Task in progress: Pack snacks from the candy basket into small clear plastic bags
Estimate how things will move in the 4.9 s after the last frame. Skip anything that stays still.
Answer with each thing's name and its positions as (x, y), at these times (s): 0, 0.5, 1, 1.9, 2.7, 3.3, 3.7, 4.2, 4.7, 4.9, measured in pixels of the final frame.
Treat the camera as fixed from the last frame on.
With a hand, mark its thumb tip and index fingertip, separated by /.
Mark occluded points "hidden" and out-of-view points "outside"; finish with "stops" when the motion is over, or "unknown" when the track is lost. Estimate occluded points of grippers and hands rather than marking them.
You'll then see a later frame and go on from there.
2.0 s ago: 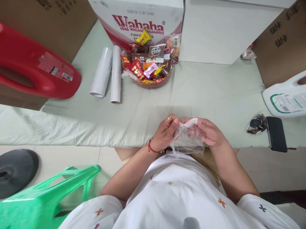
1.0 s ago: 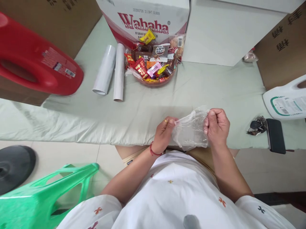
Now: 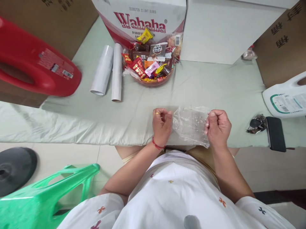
clear plastic bag: (191, 125) (193, 126) (194, 126) (202, 117) (218, 126) (198, 114) (178, 117) (181, 119) (202, 140) (202, 142)
left hand: (171, 111)/(168, 115) (178, 114)/(178, 118) (182, 115)/(180, 120) (174, 99)/(177, 106) (215, 112)/(210, 118) (173, 99)/(171, 105) (159, 109)/(158, 113) (162, 106)/(160, 111) (173, 139)/(176, 141) (173, 147)/(176, 151)
right hand: (212, 113)/(210, 117) (208, 117)/(206, 121) (210, 119)/(209, 122) (218, 104)/(218, 111) (228, 105)/(226, 111) (237, 106)/(232, 110) (200, 103)/(198, 107) (197, 136)/(198, 119) (228, 107)/(224, 102) (190, 111)/(188, 115)

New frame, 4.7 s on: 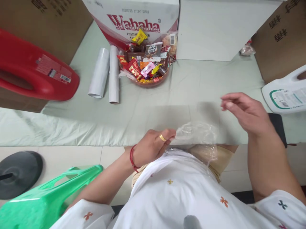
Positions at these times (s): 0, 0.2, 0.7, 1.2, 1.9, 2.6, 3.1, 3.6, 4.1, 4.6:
clear plastic bag: (198, 139) (199, 140) (183, 131) (171, 120) (169, 118) (170, 115) (165, 113) (170, 116) (171, 121) (170, 113)
left hand: (170, 139)/(172, 140) (169, 146)/(173, 151) (161, 123)/(161, 125) (147, 113)/(148, 116) (145, 106)/(142, 110) (154, 111)/(158, 114) (157, 111)/(159, 103) (153, 110)/(153, 100) (156, 115)/(158, 103) (159, 121)/(161, 106)
right hand: (225, 104)/(221, 99) (186, 111)/(185, 114) (177, 115)/(169, 101) (169, 93)/(169, 92) (177, 93)/(175, 94) (169, 87)/(168, 88) (169, 96)/(165, 91) (171, 154)/(163, 141) (169, 103)/(166, 98) (167, 141)/(158, 131)

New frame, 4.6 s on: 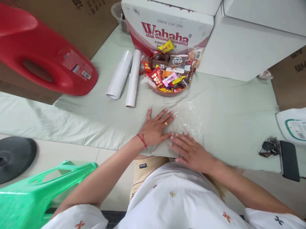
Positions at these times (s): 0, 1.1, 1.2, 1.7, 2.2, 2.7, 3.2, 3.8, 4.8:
clear plastic bag: (185, 126) (184, 129) (184, 129) (183, 130) (182, 131) (181, 133) (185, 131) hidden (177, 136)
dark brown snack packet: (160, 64) (160, 64) (160, 64) (162, 64) (187, 89) (174, 126) (172, 123) stops
pink wrapped candy: (170, 79) (170, 79) (170, 79) (170, 79) (170, 79) (170, 79) (170, 79) hidden (177, 127)
left hand: (173, 133)/(176, 117) (169, 138)/(173, 119) unknown
right hand: (179, 156)/(171, 143) (172, 78)/(166, 74) (171, 68)/(167, 65) (165, 72)/(168, 66) (189, 94)/(194, 100) (182, 131)/(183, 129) (174, 72)/(173, 72) (168, 86)/(168, 80) (180, 127)/(180, 119)

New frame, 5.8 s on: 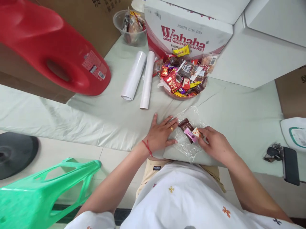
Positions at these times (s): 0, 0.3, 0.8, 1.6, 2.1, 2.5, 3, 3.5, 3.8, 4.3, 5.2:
clear plastic bag: (189, 136) (185, 136) (186, 134) (192, 130) (191, 125) (194, 122) (193, 124) (182, 126) (179, 127) (188, 133) (181, 131)
dark brown snack packet: (187, 128) (187, 128) (187, 128) (187, 128) (187, 128) (187, 128) (190, 128) (184, 128) (180, 127) (185, 130) (184, 130)
pink wrapped candy: (190, 135) (185, 133) (188, 133) (188, 133) (188, 133) (188, 133) (193, 131) (185, 132) (180, 132) (185, 134) (180, 134)
small cream and orange candy: (196, 132) (186, 128) (194, 122) (194, 122) (194, 122) (194, 122) (194, 122) (192, 123) (190, 124) (188, 126) (189, 129)
left hand: (177, 141)/(180, 124) (175, 139)/(178, 123) (162, 141)/(168, 131) (175, 125)/(172, 126) (173, 115)/(171, 113) (177, 121)/(180, 118) (189, 130)/(192, 127) (183, 131)/(185, 132) (173, 127)/(178, 118) (172, 134)/(180, 126) (170, 133)/(180, 126)
right hand: (199, 135)/(195, 132) (190, 133)/(190, 128) (186, 163)/(186, 160) (199, 154)/(195, 152) (209, 137)/(210, 143) (210, 119)/(208, 117) (197, 112)/(198, 114) (187, 135)/(183, 135) (185, 136)/(180, 134) (205, 156)/(197, 152) (184, 130)/(184, 132)

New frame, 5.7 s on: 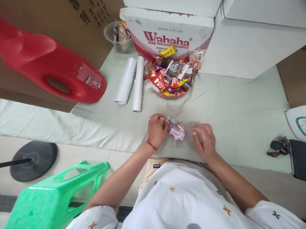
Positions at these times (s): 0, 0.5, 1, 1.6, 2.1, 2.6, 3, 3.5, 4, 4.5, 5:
clear plastic bag: (175, 130) (176, 132) (173, 128) (183, 132) (247, 132) hidden hidden hidden hidden hidden hidden
dark brown snack packet: (175, 128) hidden hidden (183, 133) (247, 133) hidden hidden hidden hidden hidden hidden
small cream and orange candy: (181, 128) hidden hidden (181, 128) (240, 130) hidden hidden hidden hidden hidden hidden
clear plastic bag: hidden hidden hidden hidden hidden hidden hidden hidden hidden (170, 127) (181, 130)
left hand: (168, 122)/(167, 122) (174, 133)/(176, 130) (177, 137)/(176, 128) (181, 129)/(179, 130) (184, 141)/(180, 140) (162, 134)/(163, 135) (140, 93)/(142, 91) (136, 90)/(135, 85) (149, 82)/(147, 83) (168, 125)/(166, 127) (178, 128)/(177, 133)
right hand: (192, 135)/(187, 130) (182, 140)/(177, 127) (186, 140)/(184, 125) (183, 134)/(182, 131) (246, 127)/(249, 128) (284, 91)/(281, 93) (229, 139)/(226, 138) (229, 138)/(227, 138) (226, 136)/(223, 135) (193, 133)/(191, 129) (182, 131)/(180, 125)

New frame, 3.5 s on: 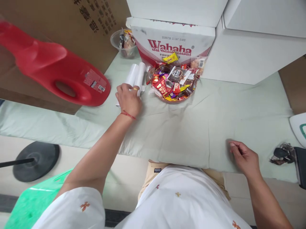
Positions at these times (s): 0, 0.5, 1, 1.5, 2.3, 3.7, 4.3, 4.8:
clear plastic bag: hidden hidden (171, 132) (182, 135) (186, 133) (189, 137) (184, 142) (188, 131)
left hand: (138, 95)/(138, 90) (151, 87)/(149, 88) (169, 130)/(167, 132) (179, 133)/(178, 138) (181, 140)/(178, 140) (186, 144)/(179, 146) (176, 147)/(170, 148) (183, 145)/(180, 149)
right hand: (231, 144)/(229, 143) (228, 142)/(224, 140) (194, 138)/(192, 135) (183, 136)/(181, 130) (191, 132)/(191, 135) (205, 127)/(203, 127) (205, 129)/(203, 125) (185, 134)/(185, 136)

